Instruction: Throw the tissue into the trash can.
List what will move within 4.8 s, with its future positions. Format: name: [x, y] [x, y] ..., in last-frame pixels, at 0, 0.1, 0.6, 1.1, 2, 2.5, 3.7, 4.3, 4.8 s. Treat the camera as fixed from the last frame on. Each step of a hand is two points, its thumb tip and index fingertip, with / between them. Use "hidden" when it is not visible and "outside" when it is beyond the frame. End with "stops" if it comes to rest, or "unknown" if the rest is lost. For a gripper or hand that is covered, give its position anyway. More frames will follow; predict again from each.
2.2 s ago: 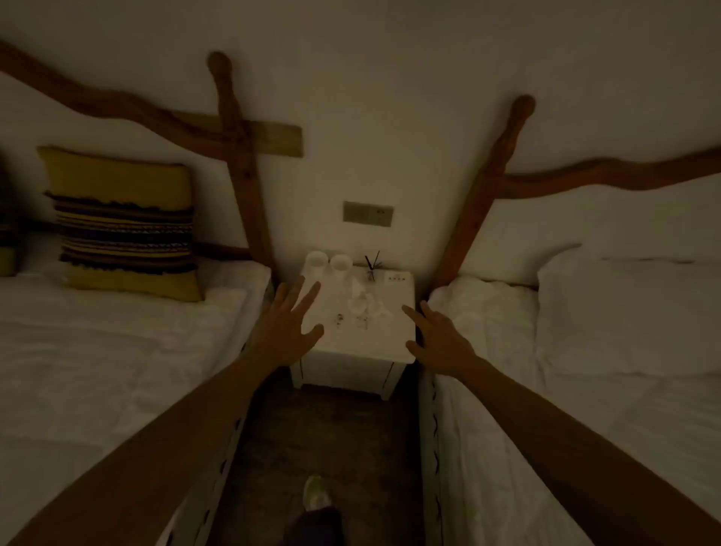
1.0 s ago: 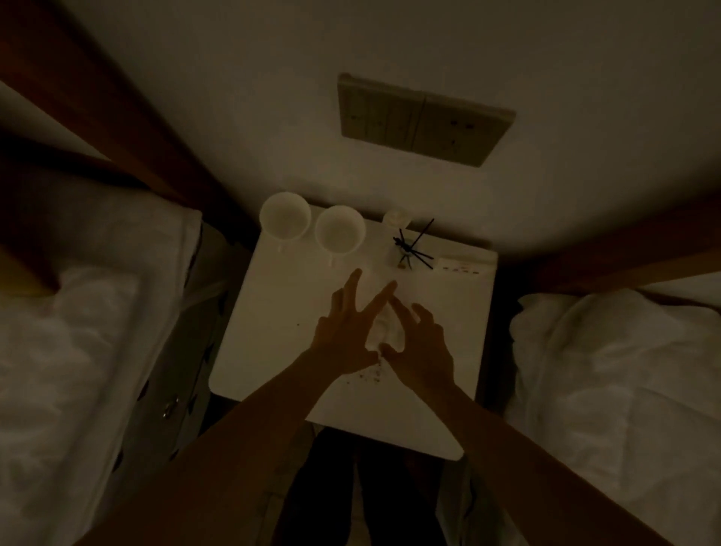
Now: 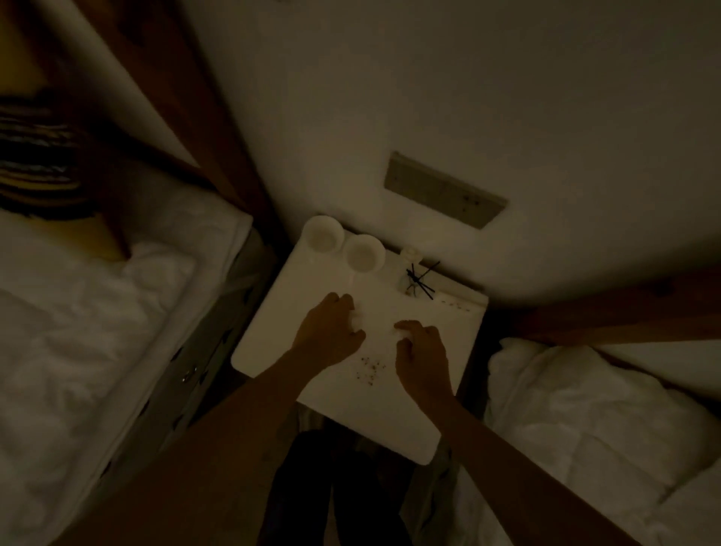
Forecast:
larger crumpled white tissue: [357, 320] [338, 324] [117, 408] outside hidden hidden hidden hidden hidden
smaller crumpled white tissue: [401, 333] [391, 333] [220, 370] outside hidden hidden hidden hidden hidden
left hand: [361, 330]/[350, 312] [343, 336]/[329, 322] [127, 407]/[119, 408] outside unknown
right hand: [404, 339]/[397, 326] [393, 335]/[386, 332] [232, 363]/[231, 389] outside unknown

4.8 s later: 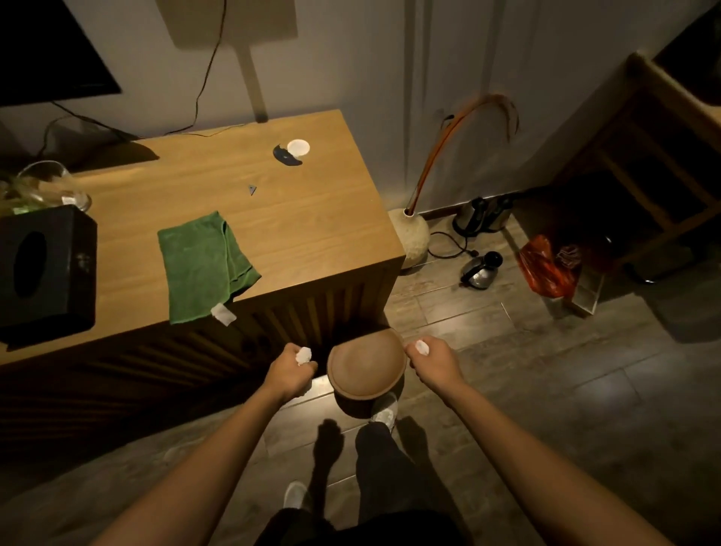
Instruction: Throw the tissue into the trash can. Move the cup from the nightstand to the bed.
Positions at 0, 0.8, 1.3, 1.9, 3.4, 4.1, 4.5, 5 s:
larger crumpled white tissue: [303, 356] [373, 392] [375, 386] [373, 372] hidden hidden hidden hidden
smaller crumpled white tissue: [421, 348] [410, 371] [380, 370] [385, 366] hidden hidden hidden hidden
left hand: [313, 363]/[304, 354] [382, 396]/[380, 394] [381, 374]/[380, 379] [378, 380]/[374, 378] outside unknown
right hand: [407, 345]/[408, 357] [411, 378]/[409, 373] [377, 374]/[378, 373] [409, 367]/[411, 370] outside unknown

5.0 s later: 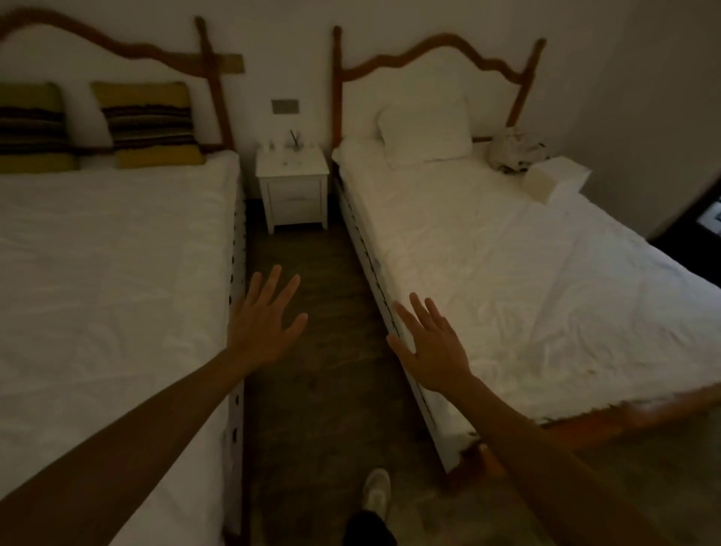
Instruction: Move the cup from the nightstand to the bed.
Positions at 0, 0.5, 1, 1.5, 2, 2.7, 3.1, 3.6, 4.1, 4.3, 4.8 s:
white cup: [265, 146] [265, 146] [265, 146] [265, 146] [265, 146] [265, 146] [265, 146] [264, 144] [245, 141] [226, 141] [181, 154]
white cup: [278, 146] [278, 146] [278, 146] [278, 146] [278, 146] [278, 146] [278, 146] [277, 144] [260, 138] [242, 134] [191, 146]
left hand: [306, 314]/[294, 274] [323, 216]/[308, 191] [290, 171]/[276, 156] [269, 140]/[256, 118] [249, 122]/[238, 108] [248, 115]/[240, 106] [260, 131]/[249, 122] [268, 145]/[258, 137] [250, 143]/[240, 139] [234, 144]/[220, 141] [193, 157]/[176, 160]
right hand: [392, 333]/[399, 299] [379, 216]/[382, 201] [337, 162]/[338, 150] [310, 141]/[306, 128] [290, 123]/[284, 111] [276, 121]/[276, 114] [276, 133]/[280, 129] [273, 146]/[277, 136] [261, 142]/[258, 133] [243, 139]/[239, 131] [197, 153]/[184, 145]

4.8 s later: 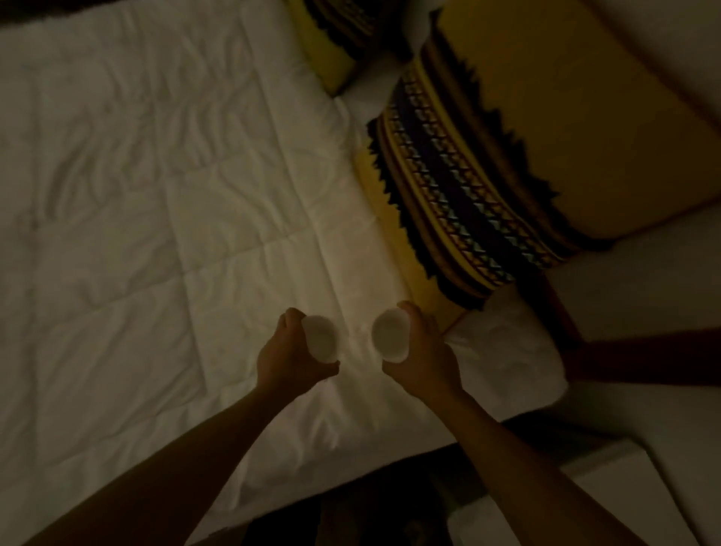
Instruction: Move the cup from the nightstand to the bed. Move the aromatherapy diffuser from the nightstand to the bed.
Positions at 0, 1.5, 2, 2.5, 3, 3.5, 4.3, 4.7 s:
white cup: [319, 338] [290, 343] stops
white cup: [392, 334] [334, 338] stops
reed diffuser with white flower: outside outside outside outside outside outside [397, 362] [171, 340]
small white sign card: outside outside outside outside outside outside [491, 414] [293, 336]
left hand: [343, 365]/[305, 325] [431, 434]/[421, 327] outside/[686, 512] outside outside outside [403, 380]/[402, 350] [187, 351]/[183, 327]
right hand: [378, 362]/[398, 304] [462, 442]/[520, 387] outside outside outside outside [506, 426]/[493, 400] [300, 333]/[284, 325]

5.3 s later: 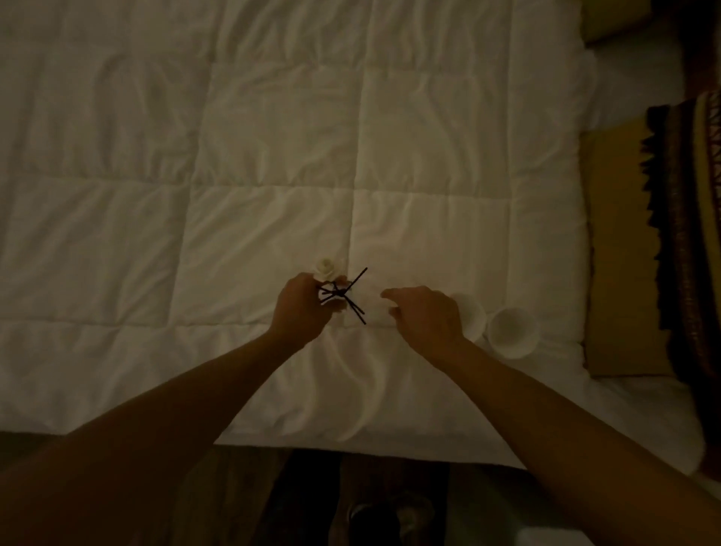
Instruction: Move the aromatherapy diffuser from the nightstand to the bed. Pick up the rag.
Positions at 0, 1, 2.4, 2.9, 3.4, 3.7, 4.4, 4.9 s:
reed diffuser with white flower: [336, 293] [349, 306] outside hidden hidden hidden hidden hidden
small white sign card: [385, 304] [394, 316] outside hidden hidden hidden hidden hidden
left hand: [342, 306]/[343, 285] [364, 335]/[346, 284] unknown
right hand: [394, 303]/[380, 289] [417, 318]/[407, 290] unknown

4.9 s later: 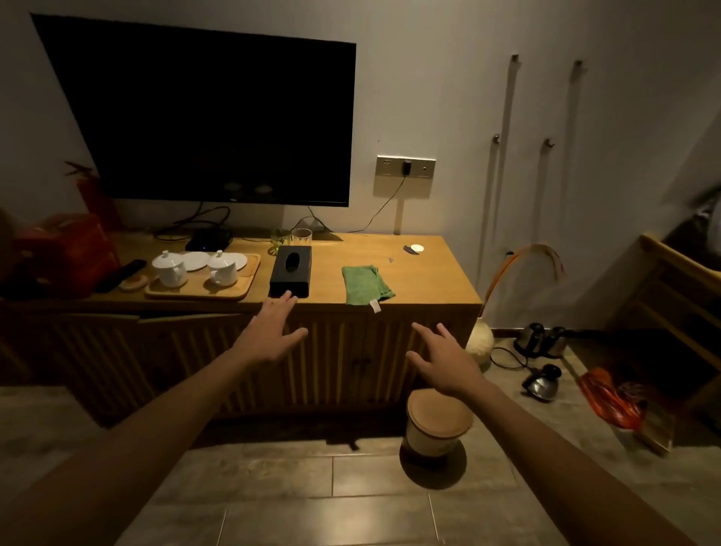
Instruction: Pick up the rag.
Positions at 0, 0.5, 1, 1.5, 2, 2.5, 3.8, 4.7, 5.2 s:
green rag: [365, 285] [365, 285] [365, 285] [361, 285] [365, 284] [366, 290] [167, 263] hidden hidden
left hand: [306, 328]/[297, 292] [319, 258]/[312, 237] [337, 239]/[335, 228] [348, 258]/[350, 256] [345, 262]/[344, 264] [348, 272]/[345, 270] [132, 263]/[125, 255] unknown
right hand: [408, 351]/[416, 321] [388, 274]/[392, 259] [368, 250]/[369, 242] [373, 265]/[373, 264] [369, 257]/[369, 259] [370, 265]/[369, 266] [177, 235]/[174, 231] unknown

